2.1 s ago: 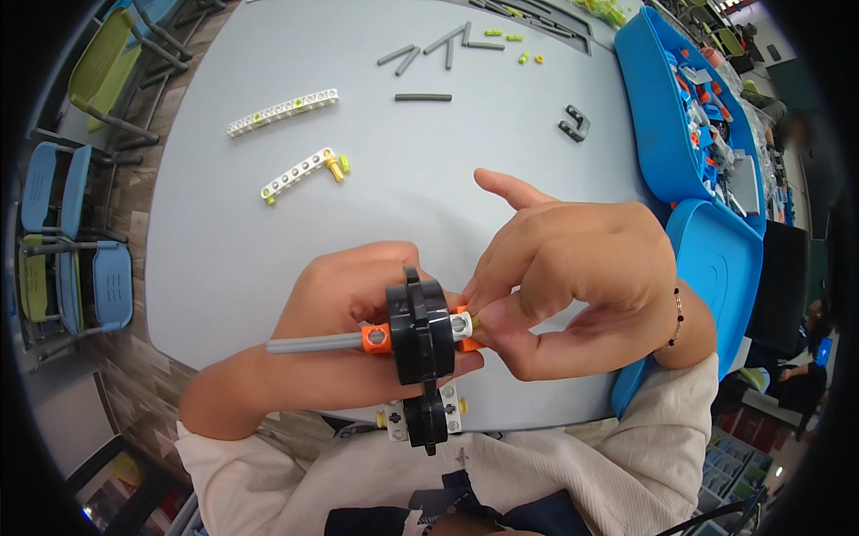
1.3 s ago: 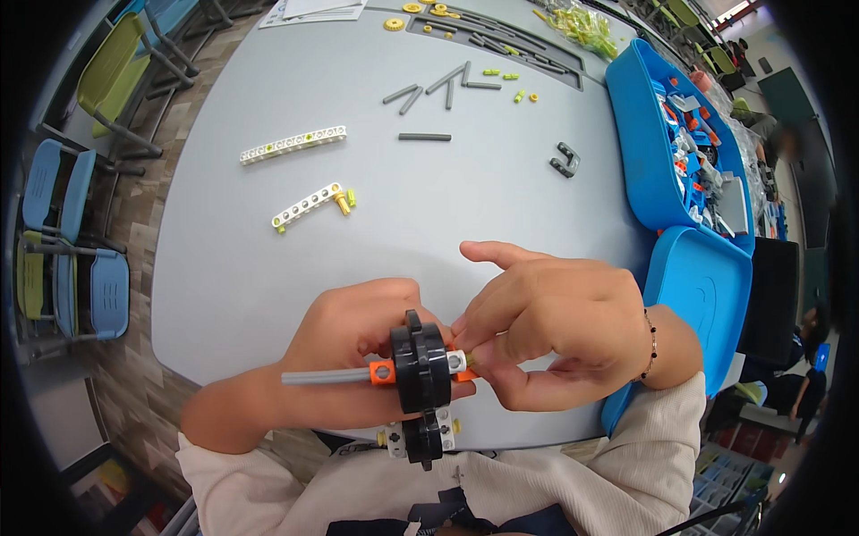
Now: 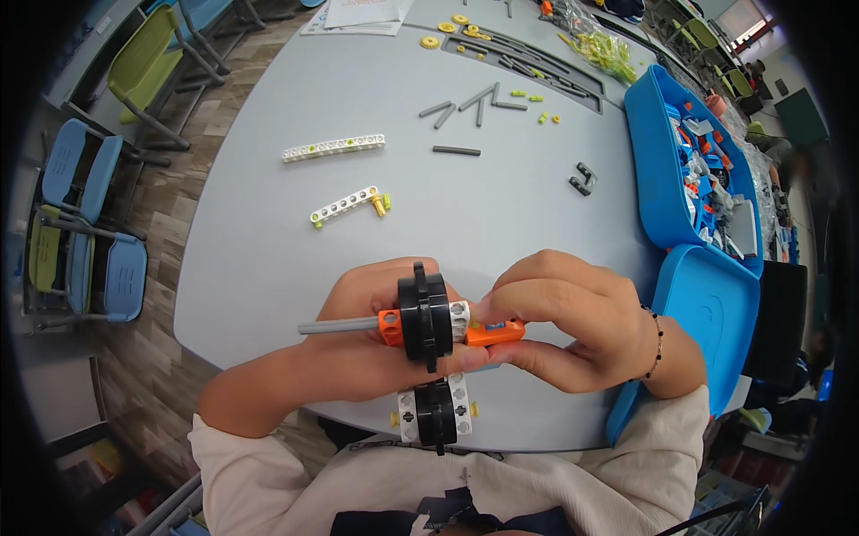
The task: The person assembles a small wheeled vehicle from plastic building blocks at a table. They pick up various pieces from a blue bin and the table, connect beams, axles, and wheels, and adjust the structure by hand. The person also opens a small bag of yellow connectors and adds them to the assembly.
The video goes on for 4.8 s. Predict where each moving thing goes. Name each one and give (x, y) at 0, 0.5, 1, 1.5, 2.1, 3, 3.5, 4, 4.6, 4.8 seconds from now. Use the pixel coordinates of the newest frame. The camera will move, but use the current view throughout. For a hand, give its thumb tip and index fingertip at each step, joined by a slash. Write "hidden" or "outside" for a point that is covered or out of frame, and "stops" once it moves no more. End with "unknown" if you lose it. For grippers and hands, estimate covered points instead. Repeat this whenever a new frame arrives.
wheeled building-block vehicle: (434, 348) (434, 338) (435, 345) (433, 353) (539, 214) (493, 311) (490, 317) (497, 320) (499, 333) (500, 337)
small lime-green connector pin: (476, 326) (473, 315) (478, 327) (465, 327) (461, 314) (455, 295) hidden hidden hidden hidden
small lime-green connector pin: hidden hidden hidden hidden (370, 197) (460, 277) (471, 302) (472, 307) hidden hidden
left hand: (482, 371)/(459, 327) (489, 359)/(443, 328) (493, 375)/(443, 338) (486, 383)/(458, 323) (364, 202)/(425, 163) (447, 283)/(462, 262) (450, 308)/(455, 298) (459, 310)/(452, 301) (457, 323)/(463, 323) (460, 325)/(460, 327)
right hand: (496, 351)/(488, 314) (498, 350)/(486, 306) (489, 370)/(477, 318) (492, 360)/(482, 289) (590, 190)/(565, 158) (497, 319)/(482, 276) (497, 335)/(484, 288) (494, 333)/(484, 288) (498, 348)/(481, 303) (498, 350)/(481, 306)

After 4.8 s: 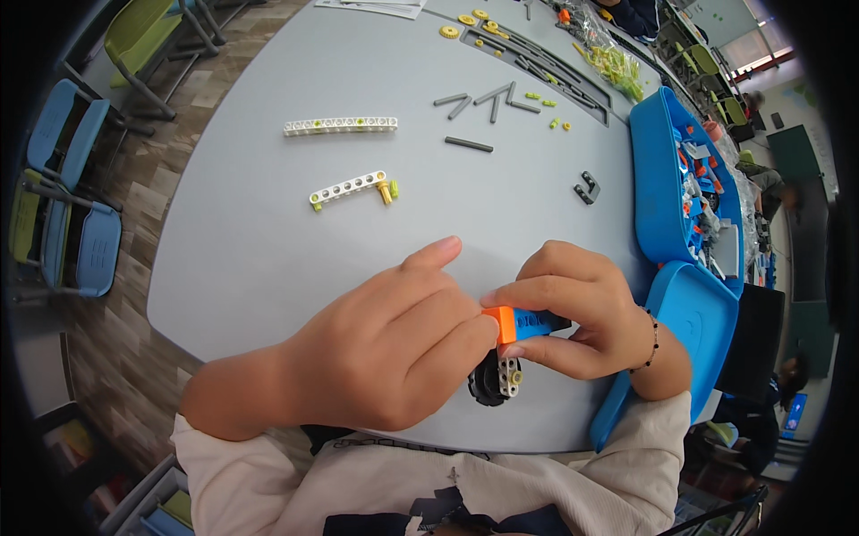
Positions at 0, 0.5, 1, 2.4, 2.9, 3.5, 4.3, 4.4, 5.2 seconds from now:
wheeled building-block vehicle: (513, 339) (509, 338) (509, 343) (568, 310) (560, 316) (563, 327) (569, 347) (570, 343) (556, 193)
dark gray U-shaped connector block: (588, 188) (588, 188) (588, 188) (537, 237) (535, 267) (524, 278) (535, 314) (537, 306) (611, 139)
small lime-green connector pin: hidden hidden (475, 319) (541, 271) (535, 282) (532, 296) hidden hidden hidden
small lime-green connector pin: hidden hidden (493, 295) (557, 240) (550, 253) (544, 264) hidden hidden hidden
left hand: (474, 325)/(478, 328) (472, 323)/(472, 322) (424, 194)/(428, 178) (493, 260)/(518, 187) (485, 284)/(526, 227) (472, 304)/(498, 257) (487, 344)/(510, 291) (486, 348)/(516, 285) (454, 138)/(457, 90)
right hand: (508, 352)/(496, 307) (504, 350)/(498, 300) (518, 342)/(500, 295) (579, 262)/(548, 254) (571, 279)/(545, 264) (562, 289)/(541, 273) (563, 316)/(544, 304) (566, 309)/(545, 300) (613, 174)/(587, 158)

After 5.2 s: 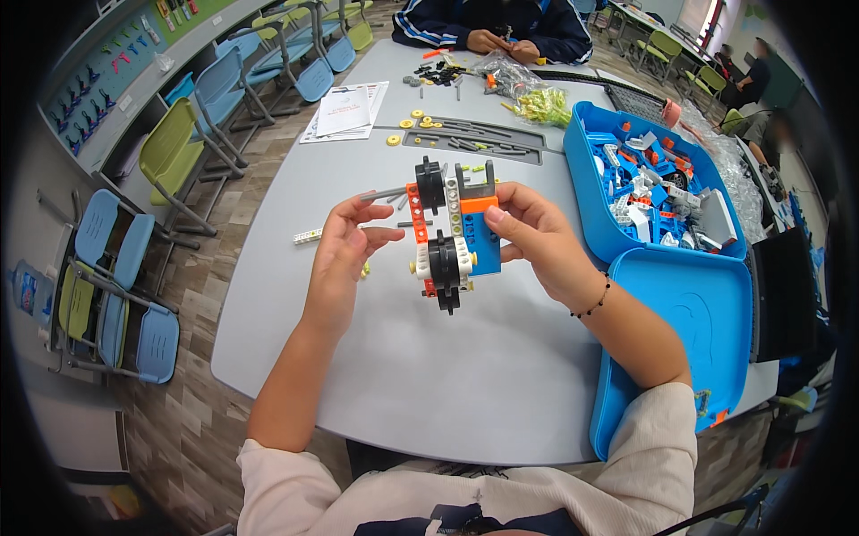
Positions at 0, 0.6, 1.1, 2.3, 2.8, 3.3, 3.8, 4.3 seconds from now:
wheeled building-block vehicle: (452, 239) (427, 275) (424, 291) (443, 276) (437, 281) (440, 279) (459, 293) (458, 293)
dark gray U-shaped connector block: (476, 184) (439, 235) (434, 254) (461, 236) (462, 257) (473, 247) hidden hidden
left hand: (360, 227)/(375, 194) (410, 269)/(378, 187) (411, 282)/(398, 222) (373, 248)/(377, 217) (378, 242)/(381, 241) (387, 255)/(381, 252) (380, 259)/(373, 259) (400, 279)/(387, 278)
right hand: (485, 208)/(477, 204) (461, 261)/(453, 242) (457, 287)/(455, 261) (449, 271)/(450, 248) (442, 285)/(443, 256) (450, 275)/(445, 240) (428, 271)/(429, 247) (447, 278)/(436, 263)

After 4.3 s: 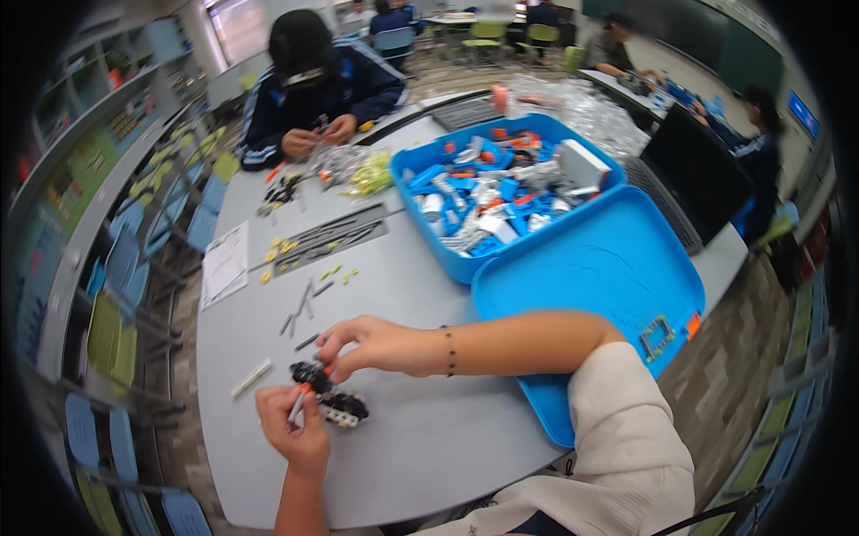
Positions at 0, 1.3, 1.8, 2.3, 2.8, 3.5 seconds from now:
wheeled building-block vehicle: (326, 395) (400, 397) stops
left hand: (310, 394)/(301, 397) (285, 378)/(301, 363) (320, 370)/(337, 361) (327, 368)/(346, 360) (324, 372)/(346, 365) (313, 376)/(335, 370)
right hand: (337, 379)/(327, 370) (671, 230)/(664, 224) (667, 238)/(665, 239) (671, 239)/(672, 239) (674, 233)/(676, 224) (689, 334)/(696, 316)

